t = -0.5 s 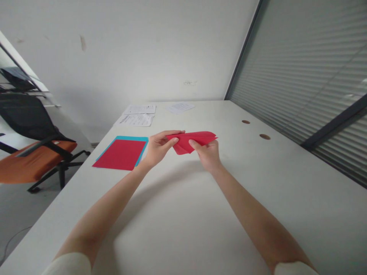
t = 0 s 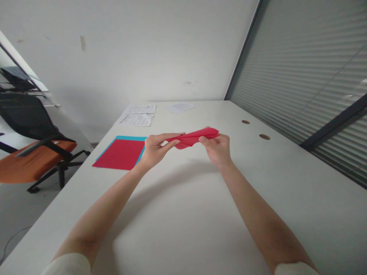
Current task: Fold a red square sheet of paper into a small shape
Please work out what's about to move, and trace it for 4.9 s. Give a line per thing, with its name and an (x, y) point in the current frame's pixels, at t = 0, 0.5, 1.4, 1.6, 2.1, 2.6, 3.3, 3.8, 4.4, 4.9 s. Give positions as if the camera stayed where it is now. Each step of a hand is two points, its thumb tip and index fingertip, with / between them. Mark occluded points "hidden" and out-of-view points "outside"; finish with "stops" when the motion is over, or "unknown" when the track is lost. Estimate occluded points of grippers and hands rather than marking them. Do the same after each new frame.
folded red paper: (191, 138) (192, 138) (190, 138) (190, 140) (190, 143) (186, 150) (185, 149) (187, 145) stops
left hand: (179, 141)/(181, 134) (179, 141)/(179, 135) (178, 141)/(179, 136) (178, 141)/(178, 136) (181, 143)/(182, 141) (186, 147)/(187, 146) (186, 146)/(185, 144) (181, 143)/(181, 143) (181, 145)/(181, 144) (179, 144)/(177, 144)
right hand: (200, 137)/(199, 140) (212, 135)/(212, 123) (209, 135)/(208, 133) (210, 134)/(208, 133) (210, 136)/(206, 136) (188, 147)/(185, 148) (191, 143)/(188, 147) (200, 140)/(197, 145) (195, 143)/(193, 145) (198, 141)/(197, 144)

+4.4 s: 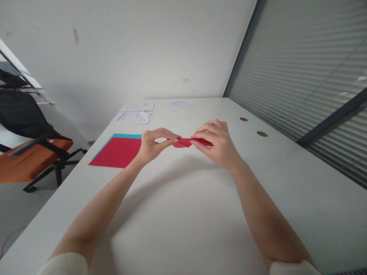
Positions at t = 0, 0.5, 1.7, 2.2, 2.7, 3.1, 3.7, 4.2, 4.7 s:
left hand: (179, 141)/(178, 141) (177, 140)/(175, 140) (171, 137)/(169, 136) (171, 138)/(169, 136) (171, 137)/(168, 136) (171, 137)/(168, 136) (168, 135)/(165, 134) (170, 136)/(166, 134) (172, 138)/(171, 134)
right hand: (193, 139)/(191, 142) (195, 138)/(195, 141) (203, 137)/(207, 135) (206, 134)/(210, 133) (205, 134)/(209, 134) (206, 134)/(210, 135) (207, 133)/(208, 126) (204, 132)/(205, 130) (204, 132)/(205, 132)

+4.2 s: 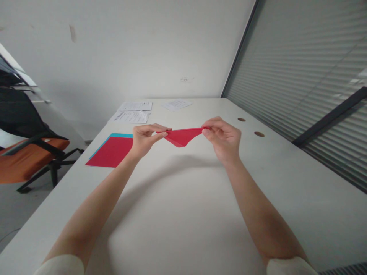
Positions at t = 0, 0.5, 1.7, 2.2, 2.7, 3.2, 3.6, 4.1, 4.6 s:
folded red paper: (183, 136) (183, 139) (176, 154) (184, 160) (183, 161) (183, 161) (184, 162) (178, 163) (177, 163)
left hand: (168, 134)/(164, 133) (171, 137)/(169, 133) (177, 135)/(177, 139) (183, 140)/(181, 144) (185, 140)/(182, 144) (184, 140)/(183, 144) (185, 141)/(183, 145) (180, 143)/(180, 147) (181, 142)/(179, 146)
right hand: (202, 130)/(203, 129) (201, 131)/(203, 131) (183, 136)/(183, 132) (182, 136)/(183, 141) (182, 136)/(183, 141) (183, 135)/(183, 139) (183, 136)/(185, 138) (190, 130)/(189, 132) (178, 140)/(180, 141)

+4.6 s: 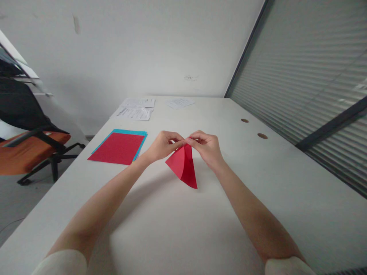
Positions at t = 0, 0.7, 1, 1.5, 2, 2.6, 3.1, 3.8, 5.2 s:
folded red paper: (183, 163) (195, 154) (200, 152) (201, 147) (199, 146) (201, 144) (198, 146) (196, 146) (183, 146)
left hand: (188, 142)/(185, 146) (184, 146)/(185, 149) (184, 147)/(182, 150) (189, 146)/(186, 148) (186, 141)/(184, 145) (188, 140)/(186, 140) (189, 138)/(186, 141) (187, 136)/(182, 141) (181, 133)/(178, 136)
right hand: (185, 140)/(187, 141) (202, 129)/(204, 131) (208, 126)/(210, 129) (216, 121)/(214, 125) (207, 127)/(207, 132) (209, 125)/(210, 131) (209, 125)/(209, 131) (214, 123)/(215, 126) (200, 135)/(200, 139)

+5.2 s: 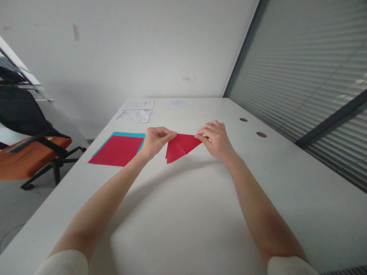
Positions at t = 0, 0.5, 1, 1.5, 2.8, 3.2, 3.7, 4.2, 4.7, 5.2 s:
folded red paper: (179, 146) (178, 150) (187, 130) (182, 129) (194, 127) (186, 130) (183, 133) (186, 135) (186, 139) (186, 143)
left hand: (177, 133)/(175, 136) (177, 137)/(174, 140) (175, 124)/(171, 131) (176, 136)/(172, 128) (184, 140)/(185, 134) (174, 131)/(175, 130) (172, 129)/(172, 127) (180, 138)/(181, 132) (185, 141)/(186, 137) (182, 141)/(185, 139)
right hand: (196, 135)/(197, 139) (197, 137)/(196, 133) (195, 134)/(191, 137) (178, 147)/(179, 148) (188, 133)/(188, 135) (202, 126)/(205, 123) (198, 128)/(195, 127) (192, 135)/(190, 133) (188, 139)/(183, 139) (187, 139)/(183, 142)

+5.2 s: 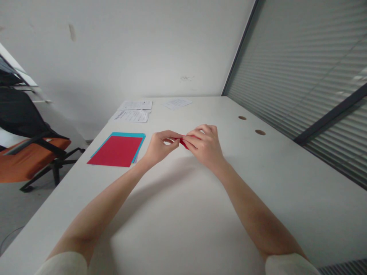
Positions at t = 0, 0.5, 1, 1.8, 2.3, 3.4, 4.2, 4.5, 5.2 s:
folded red paper: (183, 143) (183, 151) (179, 151) (182, 148) (186, 151) (188, 150) (187, 150) (187, 150) (184, 149)
left hand: (180, 140)/(183, 139) (174, 145)/(179, 148) (166, 144)/(169, 146) (167, 144)/(166, 146) (178, 144)/(176, 143) (181, 143)/(176, 143) (180, 141)/(176, 143) (180, 142)/(176, 143) (180, 140)/(179, 141)
right hand: (185, 139)/(181, 142) (184, 143)/(180, 147) (189, 140)/(188, 144) (197, 130)/(197, 135) (209, 121)/(200, 131) (200, 123)/(199, 130) (201, 123)/(200, 130) (201, 123)/(199, 127) (195, 126)/(194, 133)

